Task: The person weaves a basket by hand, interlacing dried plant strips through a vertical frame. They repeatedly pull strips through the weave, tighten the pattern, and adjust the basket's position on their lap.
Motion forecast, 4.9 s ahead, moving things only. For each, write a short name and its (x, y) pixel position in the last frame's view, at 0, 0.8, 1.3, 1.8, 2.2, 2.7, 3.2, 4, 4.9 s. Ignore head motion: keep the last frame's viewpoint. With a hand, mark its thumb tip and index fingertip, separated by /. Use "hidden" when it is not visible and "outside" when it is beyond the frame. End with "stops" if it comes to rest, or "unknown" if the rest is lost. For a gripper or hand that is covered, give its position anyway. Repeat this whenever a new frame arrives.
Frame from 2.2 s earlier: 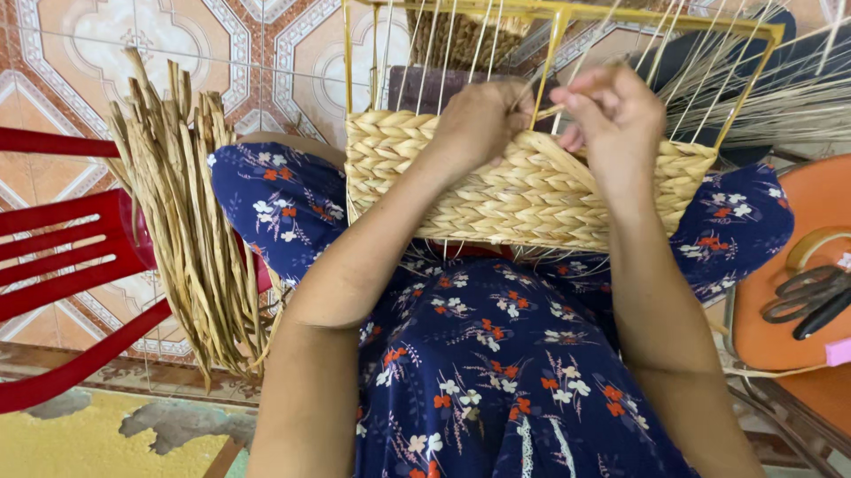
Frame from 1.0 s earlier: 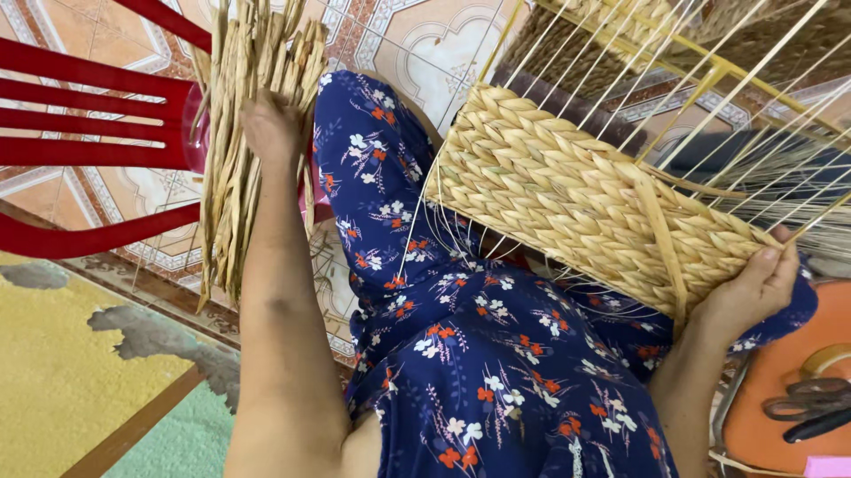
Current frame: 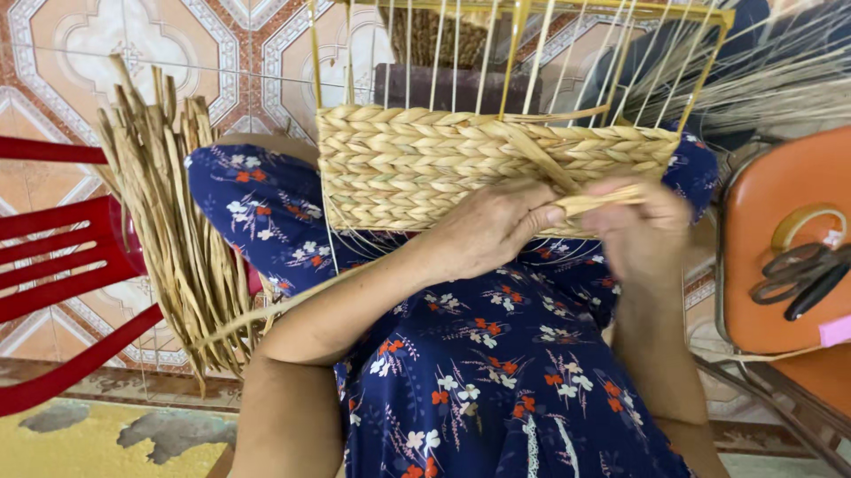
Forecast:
long dried plant strip: (386, 266) (696, 311) (667, 190) (527, 135) (634, 195) (551, 129) (557, 135) (596, 193) (713, 174)
shorter dried plant strip: (545, 162) (565, 197) (530, 143) (535, 144) (538, 145) (543, 146) (627, 67) (585, 112) (568, 124)
left hand: (555, 209)/(546, 200) (475, 125)/(491, 111) (496, 102)/(493, 104) (490, 110)/(492, 98) (489, 105)/(490, 96) (503, 125)/(520, 99) (517, 116)/(514, 110) (521, 98)/(526, 94) (537, 114)/(540, 116)
right hand: (612, 201)/(617, 184) (724, 197)/(724, 190) (522, 118)/(524, 107) (517, 111)/(517, 112) (509, 116)/(513, 112) (574, 150)/(575, 146) (558, 115)/(549, 108) (618, 108)/(602, 94) (574, 126)/(570, 108)

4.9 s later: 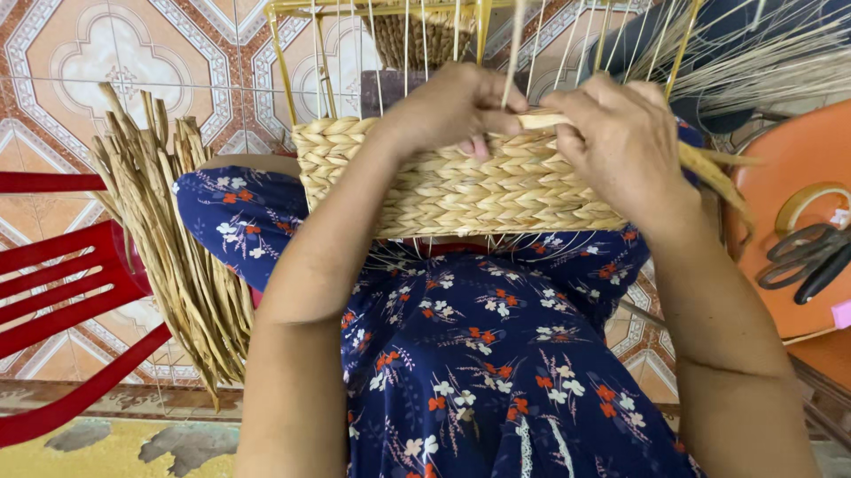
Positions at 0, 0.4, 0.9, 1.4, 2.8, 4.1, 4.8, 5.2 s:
long dried plant strip: (698, 166) (622, 70) (652, 110) (675, 141) (689, 155) (554, 143) (654, 69) (676, 69)
shorter dried plant strip: (545, 121) (536, 132) (567, 169) (560, 157) (633, 55) (602, 122) (583, 128) (608, 141)
left hand: (511, 114)/(515, 116) (514, 113)/(505, 113) (521, 115)/(519, 117) (521, 97)/(524, 99) (537, 112)/(532, 116) (528, 98)/(538, 77) (550, 109)/(545, 114) (556, 109)/(556, 104)
right hand: (549, 124)/(542, 107) (551, 106)/(541, 78) (593, 115)/(574, 109) (555, 130)/(562, 123) (571, 109)/(564, 83) (571, 160)/(590, 136) (588, 104)/(584, 84) (690, 63)/(684, 61)

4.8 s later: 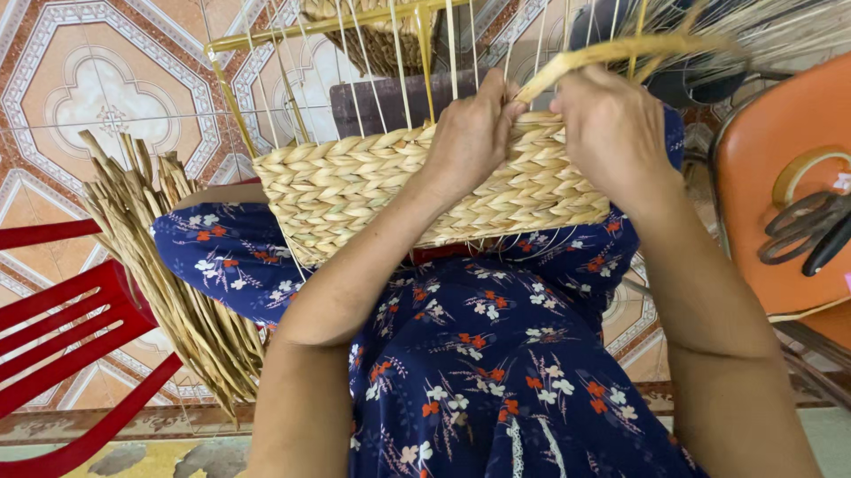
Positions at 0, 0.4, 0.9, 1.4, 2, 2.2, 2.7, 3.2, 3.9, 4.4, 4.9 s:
long dried plant strip: (618, 49) (635, 48) (586, 111) (607, 109) (715, 115) (706, 123) (620, 157) (623, 153) (652, 48) (670, 59) (644, 111)
shorter dried plant strip: (545, 122) (574, 132) (599, 160) (593, 149) (596, 51) (589, 47) (595, 104) (606, 107) (599, 110) (622, 137) (655, 134)
left hand: (516, 104)/(512, 109) (517, 105)/(519, 99) (533, 110)/(539, 103) (502, 76)/(510, 64) (545, 92)/(540, 93) (537, 97)/(540, 81) (557, 104)/(559, 99) (528, 81)/(537, 66) (572, 90)/(562, 95) (574, 95)/(570, 101) (580, 80)/(595, 84)
right hand: (549, 96)/(542, 76) (649, 41)/(642, 39) (609, 120)/(617, 82) (620, 130)/(637, 117) (584, 97)/(575, 88) (585, 67)/(582, 57) (624, 104)/(635, 80) (625, 123)/(647, 117) (614, 88)/(605, 71) (690, 75)/(667, 81) (659, 110)/(671, 111)

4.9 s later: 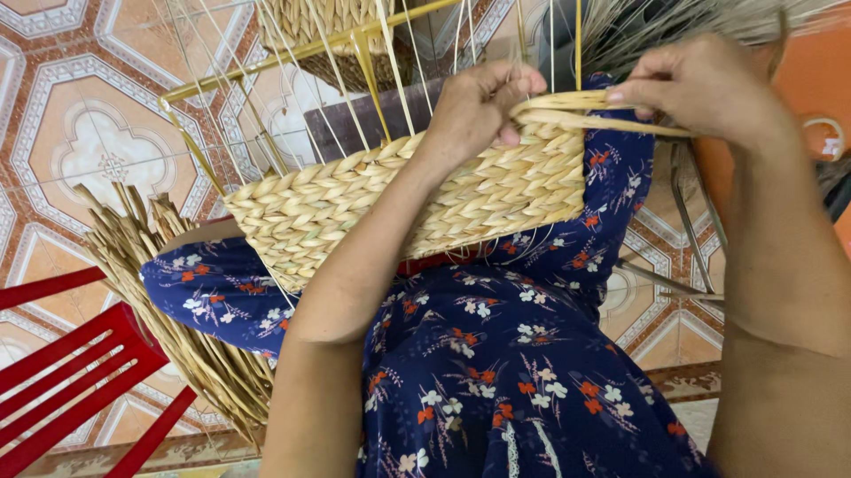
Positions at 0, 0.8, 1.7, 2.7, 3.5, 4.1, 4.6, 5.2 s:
long dried plant strip: (598, 100) (586, 97) (620, 126) (619, 66) (655, 32) (582, 37) (589, 21) (664, 19)
shorter dried plant strip: (605, 123) (614, 23) (584, 84) (604, 114) (629, 114) (602, 140) (607, 136) (642, 151)
left hand: (526, 79)/(544, 80) (555, 86)/(543, 91) (553, 92)/(560, 89) (586, 91)/(580, 81) (581, 111)/(559, 107) (558, 81)/(544, 88) (557, 79)/(548, 43) (551, 55)/(565, 60)
right hand: (616, 96)/(630, 95) (591, 82)/(584, 80) (611, 81)/(622, 53) (627, 63)/(635, 65) (655, 55)/(674, 30) (589, 95)/(579, 73) (588, 93)/(576, 69) (649, 46)/(638, 27)

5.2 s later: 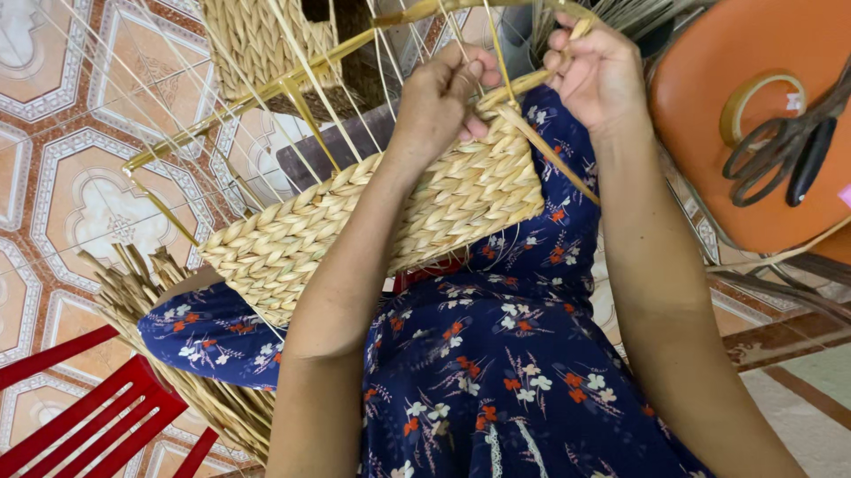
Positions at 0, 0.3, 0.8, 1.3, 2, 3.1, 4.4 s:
long dried plant strip: (565, 20) (599, 57) (638, 90) (635, 45) stops
thin pale reed: hidden hidden hidden hidden outside (465, 255) (396, 254)
left hand: (478, 67)/(495, 68) (437, 73)/(450, 58) (380, 179)/(389, 167) (388, 195)/(395, 186) (390, 200)/(397, 193) (437, 205)/(452, 172) (373, 220)/(399, 198)
right hand: (579, 39)/(566, 22) (648, 7)/outside (666, 86)/(659, 92) outside outside (483, 243)/(468, 217) (407, 231)/(402, 226)

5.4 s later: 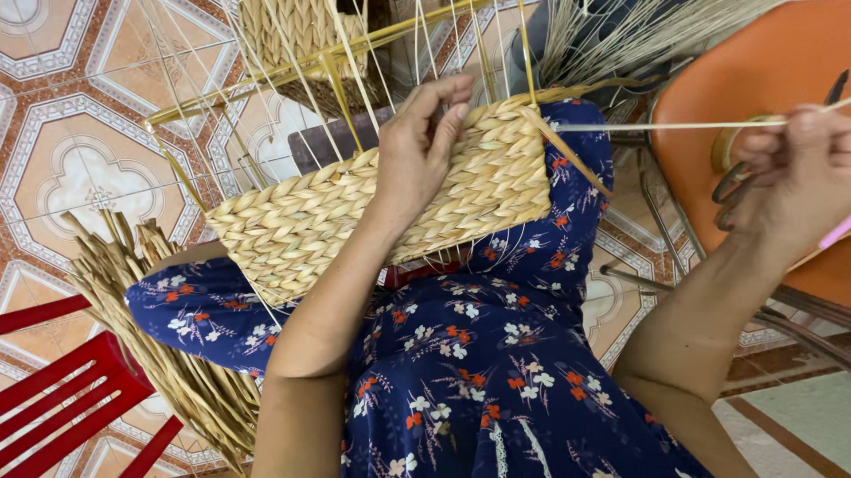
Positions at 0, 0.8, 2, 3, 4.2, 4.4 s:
long dried plant strip: (598, 86) (600, 69) (555, 94) (539, 34) (413, 169) (416, 90)
shorter dried plant strip: (569, 155) (569, 155) (569, 155) hidden hidden (488, 148)
thin pale reed: (691, 126) (701, 107) hidden (546, 125) hidden hidden
left hand: (466, 113)/(472, 89) (525, 86)/(526, 74) (540, 83)/(553, 65) (550, 75)/(538, 60) (499, 139)/(490, 141) (469, 125)/(484, 118)
right hand: (801, 124)/(799, 124) (774, 92)/(769, 99) (551, 108)/(548, 83) (552, 88)/(553, 81) (533, 96)/(521, 70) (509, 89)/(510, 74)

